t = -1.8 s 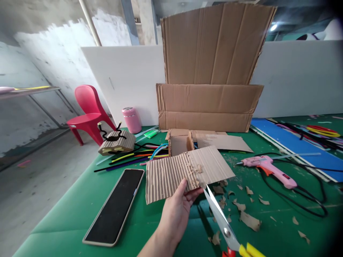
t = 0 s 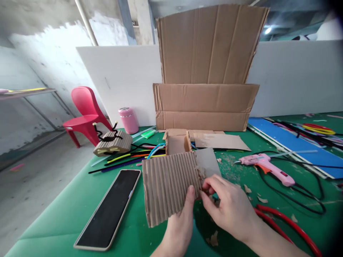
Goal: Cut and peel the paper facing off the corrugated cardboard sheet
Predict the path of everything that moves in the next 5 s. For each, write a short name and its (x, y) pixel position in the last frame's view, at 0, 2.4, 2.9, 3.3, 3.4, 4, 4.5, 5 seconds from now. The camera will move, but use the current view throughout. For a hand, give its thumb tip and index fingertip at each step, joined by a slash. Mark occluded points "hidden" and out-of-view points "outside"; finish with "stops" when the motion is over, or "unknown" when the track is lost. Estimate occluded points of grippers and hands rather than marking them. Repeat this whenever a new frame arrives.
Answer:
partly peeled corrugated cardboard sheet: (181, 183) (182, 179) (182, 180) (182, 180) (182, 184) (188, 186) (182, 176) (185, 178)
left hand: (191, 191)/(188, 182) (189, 184)/(203, 186) (190, 184)/(198, 185) (189, 186)/(196, 186) unknown
right hand: (205, 193)/(206, 195) (212, 184)/(207, 182) (209, 181)/(209, 187) (205, 191)/(204, 193) (205, 193)/(203, 194) (208, 194)/(205, 198) (217, 179)/(217, 182) (211, 178)/(210, 183)

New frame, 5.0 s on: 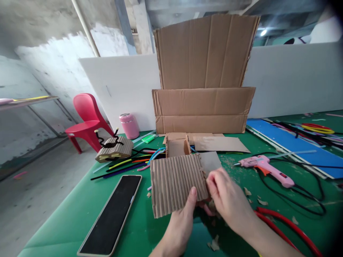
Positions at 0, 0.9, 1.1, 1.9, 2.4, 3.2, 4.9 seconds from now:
right hand: (211, 181)/(210, 186) (209, 189)/(203, 180) (207, 186)/(205, 181) (217, 176)/(216, 168) (209, 191)/(210, 198) (213, 187)/(218, 195) (209, 193)/(211, 192)

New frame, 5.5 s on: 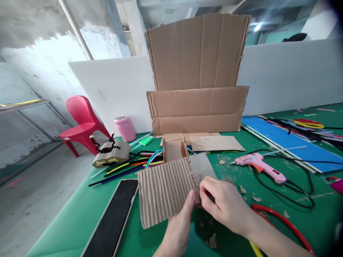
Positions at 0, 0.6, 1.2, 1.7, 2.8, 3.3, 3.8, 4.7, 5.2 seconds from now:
partly peeled corrugated cardboard sheet: (176, 188) (180, 184) (180, 193) (180, 195) (183, 194) (183, 191) (180, 198) (184, 195) (187, 188)
left hand: (191, 194)/(195, 188) (188, 189)/(199, 190) (199, 199)/(202, 202) (200, 200)/(209, 219) (201, 201)/(207, 213) (197, 198)/(211, 214) (200, 208)/(208, 219) (200, 201)/(211, 212) (198, 199)/(208, 208)
right hand: (204, 192)/(207, 199) (219, 172)/(222, 182) (201, 189)/(204, 191) (204, 190)/(205, 196) (201, 182)/(200, 180) (216, 171)/(214, 169) (201, 183)/(201, 187) (204, 170)/(198, 165) (199, 162)/(198, 167)

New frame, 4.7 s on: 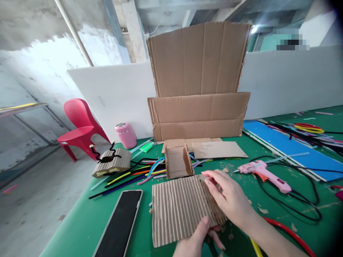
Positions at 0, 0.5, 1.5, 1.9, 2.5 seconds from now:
partly peeled corrugated cardboard sheet: (189, 207) (192, 201) (191, 203) (194, 202) (185, 201)
left hand: (206, 215)/(218, 226) (204, 213)/(214, 221) (205, 214)/(219, 234) (204, 213)/(216, 220) (203, 212)/(208, 209)
right hand: (209, 182)/(203, 176) (204, 173)/(202, 178) (207, 176)/(201, 172) (205, 173)/(202, 177) (207, 187)/(202, 181)

